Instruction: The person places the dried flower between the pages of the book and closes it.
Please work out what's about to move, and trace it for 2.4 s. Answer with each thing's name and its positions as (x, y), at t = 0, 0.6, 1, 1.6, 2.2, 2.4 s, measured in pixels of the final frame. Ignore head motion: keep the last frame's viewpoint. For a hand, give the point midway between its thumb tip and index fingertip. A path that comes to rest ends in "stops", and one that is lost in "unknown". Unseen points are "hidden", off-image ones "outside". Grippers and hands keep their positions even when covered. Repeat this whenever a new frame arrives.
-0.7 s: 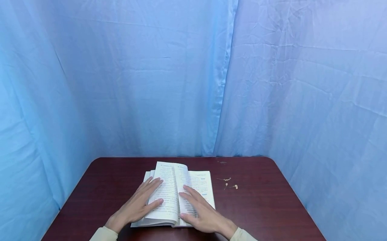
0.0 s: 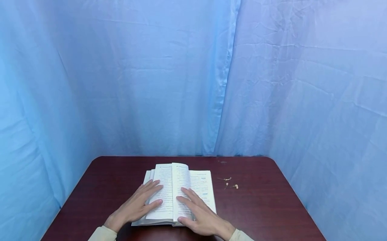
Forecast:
left hand: (166, 192) (163, 190) (161, 188) (159, 184) (166, 190) (167, 192)
right hand: (181, 206) (177, 208) (175, 211) (170, 218) (167, 223) (169, 226)

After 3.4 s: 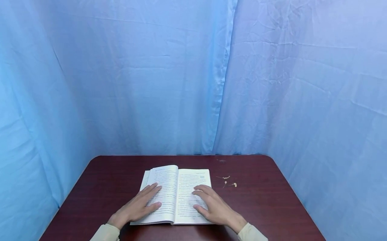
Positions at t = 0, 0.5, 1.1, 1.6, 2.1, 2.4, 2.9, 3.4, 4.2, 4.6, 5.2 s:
right hand: (197, 198) (214, 192) (233, 187) (237, 185) (240, 182) (241, 181) (235, 182) (238, 185) (240, 187) (242, 187) (243, 187)

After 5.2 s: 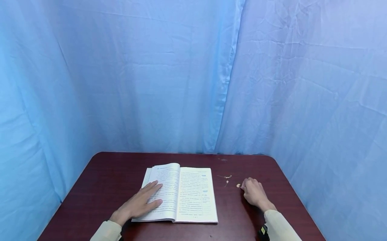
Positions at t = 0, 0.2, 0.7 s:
cream dried flower with short stem: (239, 185) (236, 185) (214, 184)
right hand: (245, 187) (242, 186) (222, 185)

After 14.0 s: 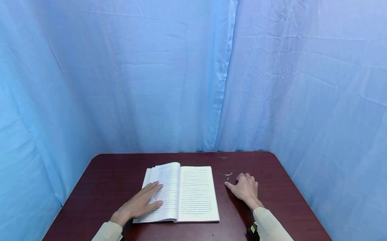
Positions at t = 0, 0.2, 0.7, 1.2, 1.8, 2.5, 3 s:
tiny pale pink dried flower: (228, 179) (228, 179) (232, 183) (230, 179) (229, 181) (223, 182) (196, 183)
right hand: (234, 182) (234, 182) (235, 182) (236, 182) (237, 184) (232, 184) (208, 185)

